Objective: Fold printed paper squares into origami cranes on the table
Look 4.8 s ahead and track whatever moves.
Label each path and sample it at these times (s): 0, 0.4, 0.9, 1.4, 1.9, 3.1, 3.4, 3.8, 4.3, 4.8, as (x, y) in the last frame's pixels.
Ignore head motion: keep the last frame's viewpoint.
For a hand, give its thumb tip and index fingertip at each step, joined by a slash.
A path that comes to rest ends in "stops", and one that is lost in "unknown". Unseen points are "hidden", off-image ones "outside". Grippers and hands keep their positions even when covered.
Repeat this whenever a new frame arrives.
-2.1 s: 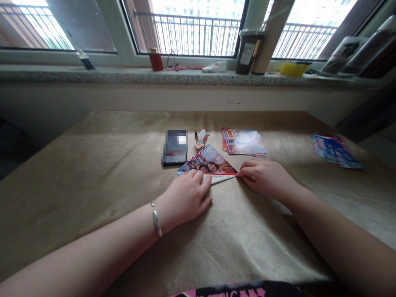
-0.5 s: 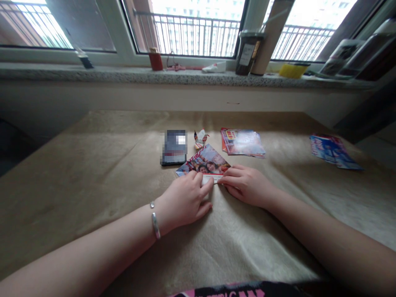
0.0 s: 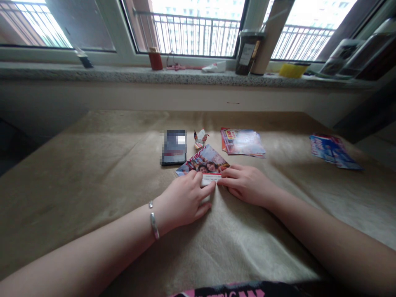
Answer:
left hand: (211, 204)/(214, 184) (210, 205)/(212, 186) (210, 205)/(212, 187) (209, 205)/(212, 187) (209, 205)/(211, 187) (212, 200)/(216, 185) (212, 200)/(220, 184) (213, 196)/(220, 183) (208, 193)/(213, 188) (204, 194)/(209, 191)
right hand: (227, 185)/(218, 184) (230, 183)/(223, 184) (237, 180)/(228, 182) (243, 177)/(233, 181) (250, 174)/(237, 179) (233, 184)/(222, 185) (230, 184)/(219, 185) (229, 183)/(218, 184) (230, 183)/(220, 185) (230, 183)/(220, 186)

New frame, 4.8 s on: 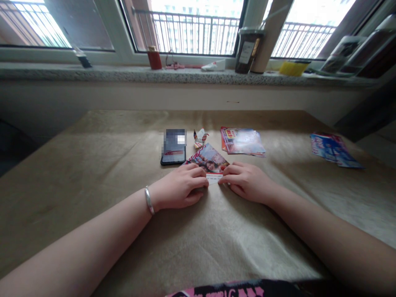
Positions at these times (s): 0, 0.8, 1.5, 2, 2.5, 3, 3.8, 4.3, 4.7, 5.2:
folded printed paper square: (208, 165) (208, 167) (209, 168) (209, 168) (209, 168) (208, 166) (217, 171) (220, 173) (221, 175) (218, 177)
left hand: (202, 192)/(208, 189) (198, 192)/(201, 195) (191, 190)/(198, 195) (193, 191)/(197, 198) (193, 190)/(197, 197) (198, 188)/(205, 186) (201, 191)/(219, 196) (203, 189)/(211, 194) (199, 185)/(206, 188) (196, 179)/(202, 177)
right hand: (229, 182)/(219, 184) (230, 182)/(220, 185) (233, 182)/(223, 185) (241, 177)/(233, 182) (248, 173)/(242, 179) (247, 168)/(241, 171) (232, 170)/(224, 157) (236, 166)/(228, 153) (236, 170)/(230, 165) (234, 173)/(226, 168)

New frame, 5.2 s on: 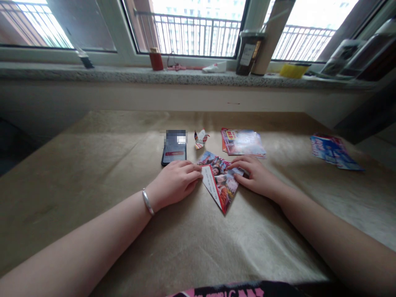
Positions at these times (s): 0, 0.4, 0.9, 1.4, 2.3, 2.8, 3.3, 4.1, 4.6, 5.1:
folded printed paper square: (220, 178) (213, 177) (214, 175) (214, 175) (224, 176) (226, 175) (226, 174) (229, 172) (225, 169) (224, 171)
left hand: (198, 180)/(204, 178) (199, 178)/(200, 166) (203, 188)/(208, 172) (203, 190)/(211, 177) (205, 193)/(210, 188) (206, 191)/(213, 186) (207, 189)/(217, 188) (205, 194)/(218, 185) (208, 197)/(222, 182) (208, 193)/(218, 188)
right hand: (236, 175)/(228, 170) (231, 184)/(224, 174) (232, 191)/(222, 178) (232, 189)/(228, 191) (234, 183)/(237, 188) (233, 177)/(234, 182) (232, 174)/(234, 177) (235, 169)/(236, 172) (224, 177)/(224, 178) (224, 179)/(227, 178)

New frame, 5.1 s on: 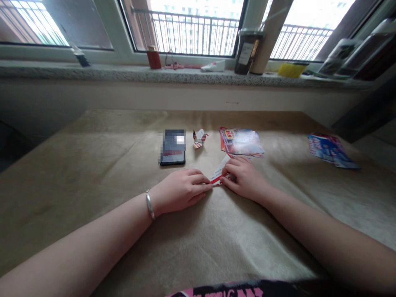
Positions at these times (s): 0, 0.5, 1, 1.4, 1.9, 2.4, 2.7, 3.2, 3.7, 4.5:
left hand: (206, 194)/(215, 188) (204, 194)/(213, 188) (206, 195)/(213, 188) (205, 193)/(209, 191) (201, 194)/(206, 195) (202, 195)/(212, 189) (203, 194)/(212, 190) (203, 193)/(210, 190) (203, 193)/(209, 190) (202, 193)/(206, 193)
right hand: (222, 178)/(225, 178) (220, 177)/(225, 177) (221, 176)/(225, 176) (220, 177)/(225, 176) (219, 179)/(225, 178) (218, 178)/(224, 177) (219, 177)/(224, 177) (216, 184)/(215, 184) (216, 185)/(211, 188) (218, 187)/(213, 190)

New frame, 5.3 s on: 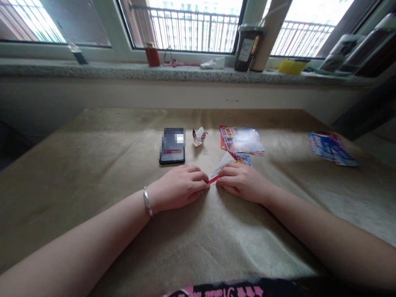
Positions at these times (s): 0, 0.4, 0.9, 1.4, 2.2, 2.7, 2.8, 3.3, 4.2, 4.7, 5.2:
folded printed paper square: (225, 163) (223, 167) (221, 168) (221, 166) (221, 169) (218, 169) (218, 169) (219, 169) (219, 171) (219, 170) (220, 166)
left hand: (205, 190)/(211, 189) (204, 190)/(211, 189) (202, 189)/(206, 187) (205, 196)/(213, 187) (203, 195)/(213, 187) (203, 192)/(211, 187) (203, 192)/(211, 188) (202, 191)/(210, 188) (199, 188)/(202, 190) stops
right hand: (220, 184)/(217, 187) (224, 182)/(222, 186) (225, 182)/(221, 185) (221, 182)/(217, 184) (232, 179)/(230, 183) (225, 183)/(222, 185) (225, 182)/(223, 185) (232, 180)/(231, 184) (242, 179)/(238, 185) (240, 177)/(236, 179) (230, 181)/(220, 182)

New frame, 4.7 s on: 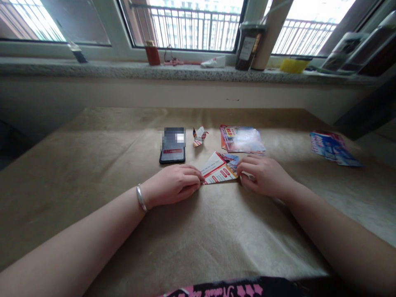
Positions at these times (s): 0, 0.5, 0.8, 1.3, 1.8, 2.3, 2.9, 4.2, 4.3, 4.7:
folded printed paper square: (220, 168) (221, 164) (222, 166) (222, 166) (219, 167) (216, 171) (218, 175) stops
left hand: (199, 187)/(203, 190) (201, 188)/(204, 189) (199, 188)/(200, 191) (199, 184)/(201, 187) (206, 193)/(202, 193) (207, 202)/(216, 177) (210, 209)/(217, 177) (213, 201)/(226, 181) (212, 197)/(223, 181) (204, 184)/(211, 178)
right hand: (242, 176)/(238, 178) (231, 180)/(221, 181) (236, 178)/(228, 181) (248, 174)/(243, 179) (239, 170)/(234, 167) (229, 176)/(222, 164) (230, 174)/(223, 162) (236, 187)/(226, 172) (236, 186)/(225, 172) (238, 186)/(224, 176)

